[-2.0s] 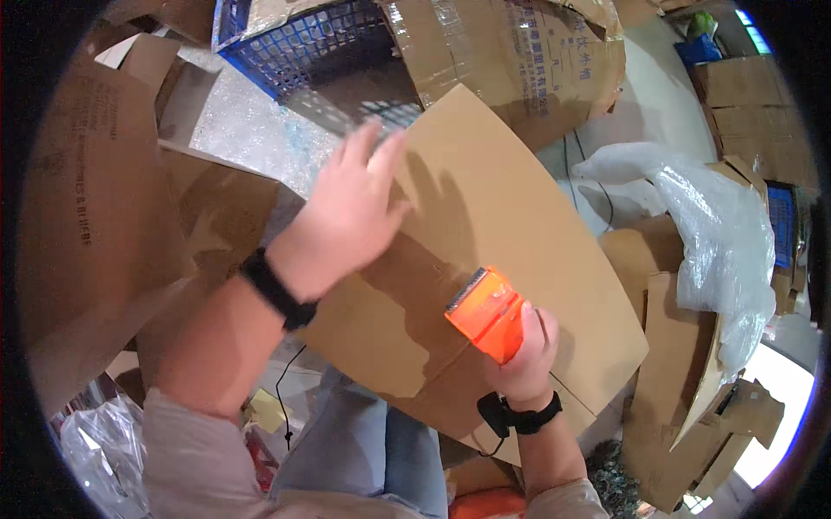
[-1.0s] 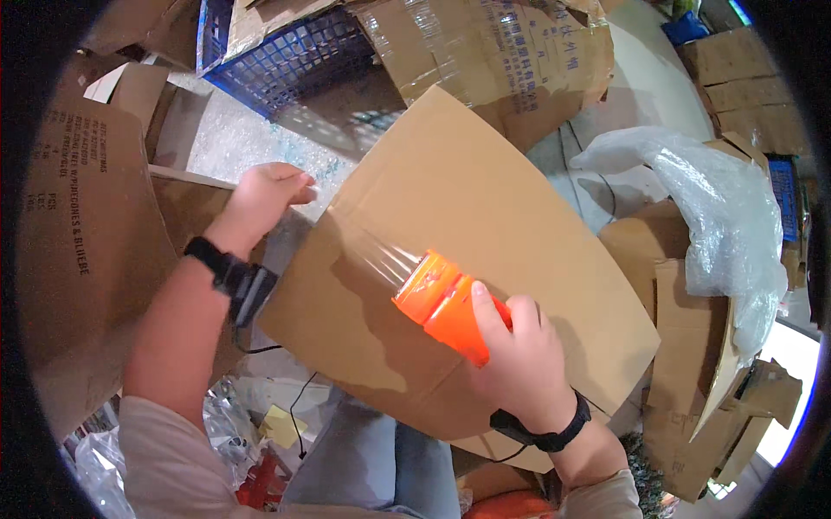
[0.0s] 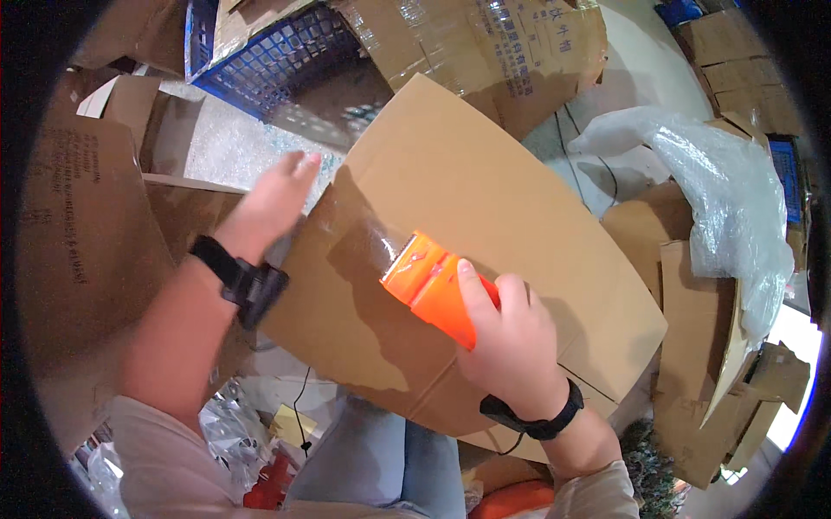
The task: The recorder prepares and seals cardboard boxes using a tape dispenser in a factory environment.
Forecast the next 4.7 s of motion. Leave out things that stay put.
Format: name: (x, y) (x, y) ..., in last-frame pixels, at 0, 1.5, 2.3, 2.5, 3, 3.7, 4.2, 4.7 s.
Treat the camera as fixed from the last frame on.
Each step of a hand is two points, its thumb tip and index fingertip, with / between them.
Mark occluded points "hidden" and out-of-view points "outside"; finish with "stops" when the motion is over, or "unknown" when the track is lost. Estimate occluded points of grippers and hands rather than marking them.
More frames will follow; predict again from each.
orange tape dispenser: (436, 289) (620, 417) (624, 426) (622, 424) (618, 446) (617, 436) (618, 436) (642, 452)
large plain cardboard box: (461, 247) (496, 308) (572, 352) (572, 357) (574, 366) (570, 363) (599, 360) (601, 357)
left hand: (315, 160)/(305, 163) (267, 142)/(267, 152) (628, 310)/(638, 275) (620, 340)/(640, 305) (610, 344)/(638, 311) (618, 338)/(644, 308) (534, 422)/(573, 379) (533, 421)/(583, 364)
right hand: (474, 323)/(463, 270) (629, 422)/(631, 415) (628, 439)/(636, 421) (626, 440)/(633, 422) (622, 458)/(630, 441) (619, 445)/(629, 428) (620, 449)/(634, 429) (643, 460)/(659, 450)

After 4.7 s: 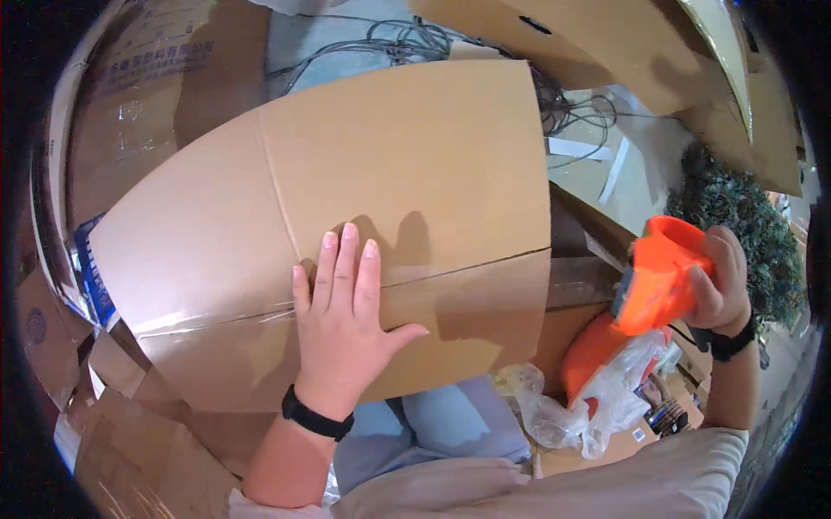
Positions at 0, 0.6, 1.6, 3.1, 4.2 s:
orange tape dispenser: (660, 276) (676, 267) (611, 226) (580, 222) (307, 392)
large plain cardboard box: (344, 234) (311, 255) (329, 254) (330, 244) (197, 284)
left hand: (410, 336)/(368, 244) (257, 327)/(193, 286) (171, 304)/(142, 299) (304, 291)/(274, 238) (240, 382)/(263, 372)
right hand: (676, 280)/(686, 269) (693, 283)/(715, 255) (635, 236)/(635, 209) (595, 245)/(598, 212) (344, 396)/(303, 404)

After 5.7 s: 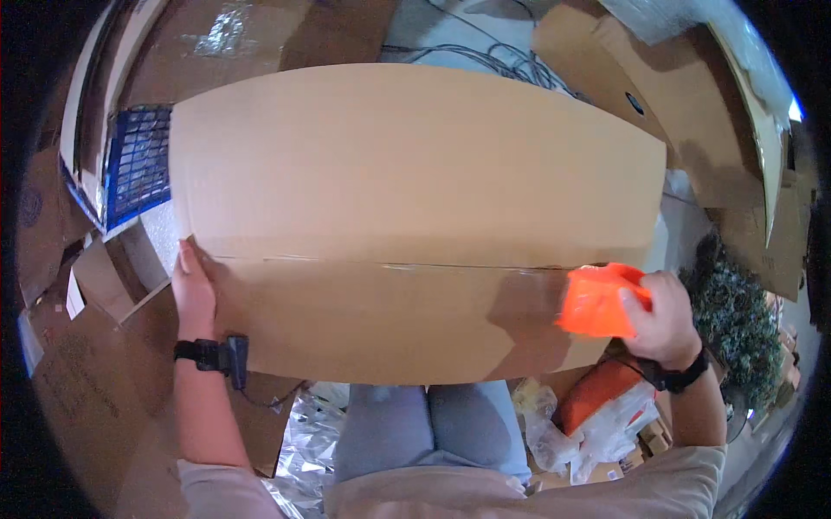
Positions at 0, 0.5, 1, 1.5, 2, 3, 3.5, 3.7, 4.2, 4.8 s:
orange tape dispenser: (601, 301) (674, 297) (650, 276) (681, 276) (626, 277) (597, 377) (575, 405) (583, 403) (575, 377) (549, 409)
large plain cardboard box: (409, 227) (424, 230) (420, 229) (481, 226) (456, 219) (481, 223) (481, 223) (481, 223) (481, 223) (486, 242)
left hand: (181, 241)/(197, 239) (164, 239)/(184, 243) (158, 238)/(153, 234) (497, 313)/(493, 247) (538, 319)/(556, 257) (634, 343)/(608, 346) (636, 198)/(620, 209) (669, 107)/(651, 111) (598, 81)/(597, 52) (627, 112)/(612, 90)
right hand: (626, 311)/(627, 297) (681, 313)/(689, 289) (660, 291)/(659, 263) (645, 276)/(644, 256) (633, 296)/(642, 273) (583, 401)/(626, 378) (563, 429)/(593, 406) (568, 425)/(598, 405) (563, 402)/(591, 381) (538, 426)/(563, 408)

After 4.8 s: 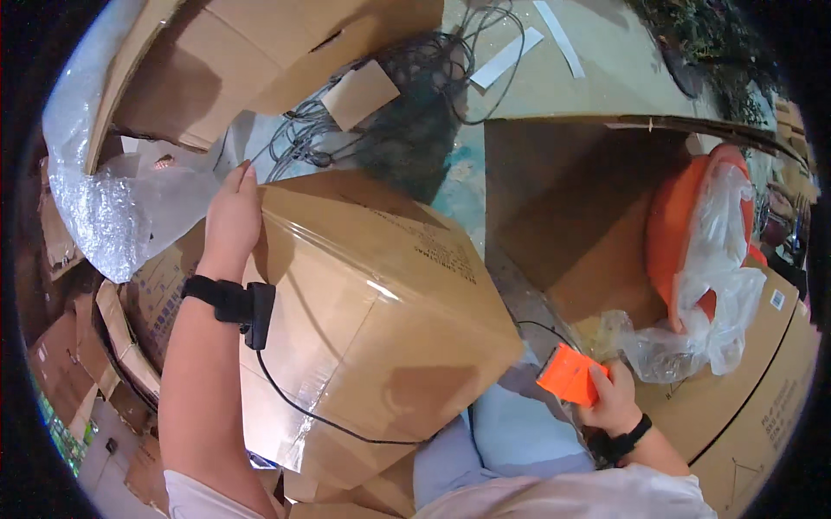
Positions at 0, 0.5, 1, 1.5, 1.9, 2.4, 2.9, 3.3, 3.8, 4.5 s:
orange tape dispenser: (571, 376) (552, 364) (534, 345) (529, 315) (590, 331) (541, 385) (565, 373) (565, 365) (581, 369) (423, 507)
large plain cardboard box: (370, 324) (363, 333) (359, 328) (342, 280) (348, 272) (326, 323) (362, 321) (366, 285) (355, 307) (344, 329)
left hand: (251, 174)/(245, 166) (237, 189)/(238, 181) (375, 237)/(339, 196) (421, 332)/(395, 295) (358, 380)/(318, 349) (417, 414)/(384, 371) (454, 446)/(433, 395) (473, 443)/(461, 394) unknown
right hand: (575, 398)/(585, 367) (567, 386)/(568, 357) (538, 357)/(535, 334) (528, 333)/(543, 303) (577, 353)/(597, 323) (545, 402)/(562, 374) (555, 393)/(579, 368) (567, 391)/(579, 353) (574, 391)/(584, 369) (445, 504)/(431, 503)

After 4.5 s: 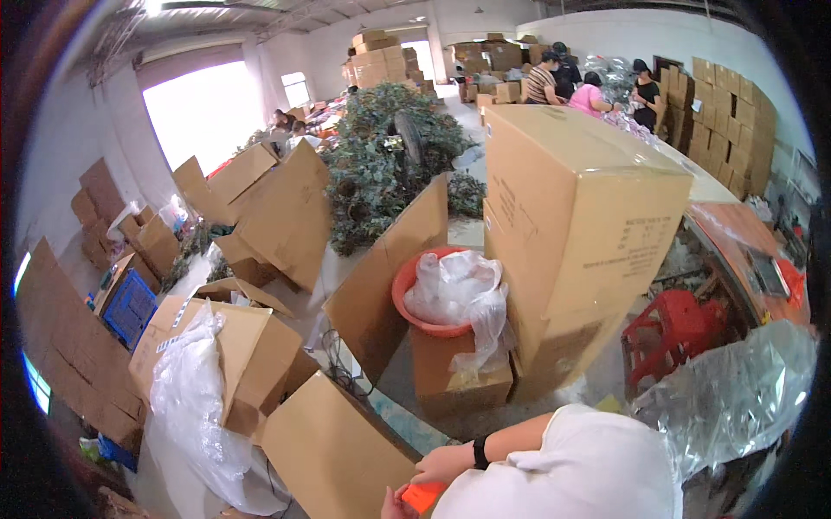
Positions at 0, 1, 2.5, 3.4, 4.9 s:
orange tape dispenser: (421, 494) (424, 506) outside outside (485, 468)
large plain cardboard box: (335, 452) (335, 452) (335, 452) (335, 452) (361, 470)
left hand: (391, 490)/(412, 487) (406, 514)/(414, 511) outside outside outside
right hand: (439, 487)/(413, 483) (443, 498)/(418, 494) (446, 513)/(418, 516) (442, 518)/(417, 517) (507, 462)/(481, 460)

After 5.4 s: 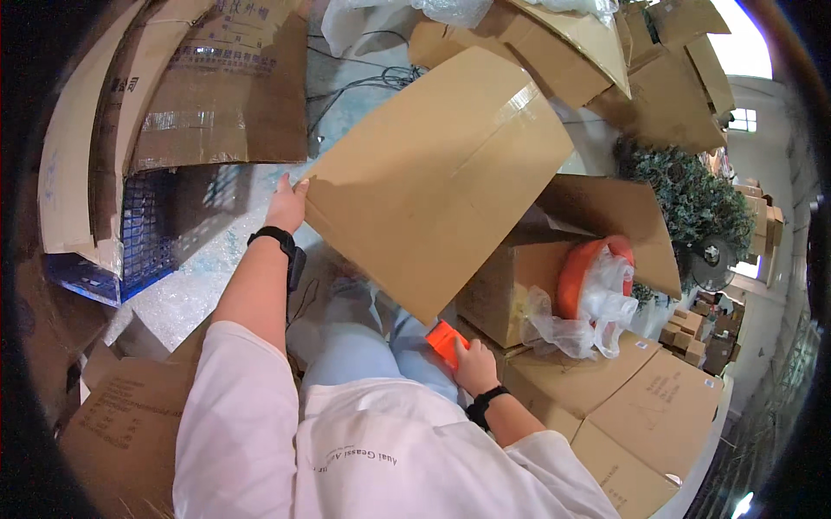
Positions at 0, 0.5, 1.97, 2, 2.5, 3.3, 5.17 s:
orange tape dispenser: (447, 344) (438, 326) hidden hidden hidden (487, 316) (480, 328)
large plain cardboard box: (435, 182) (437, 182) (489, 191) (497, 196) (516, 210) (456, 185) (462, 159)
left hand: (305, 182)/(283, 175) (400, 277)/(370, 264) (330, 219)/(319, 222) (341, 224)/(328, 229) (378, 225)/(368, 223) (348, 281)/(342, 276) (152, 145)/(132, 135)
right hand: (453, 364)/(458, 339) (440, 329)/(452, 320) (455, 315)/(461, 306) (461, 318)/(465, 310) (459, 328)/(461, 323) (487, 331)/(498, 320) (478, 340)/(486, 336)

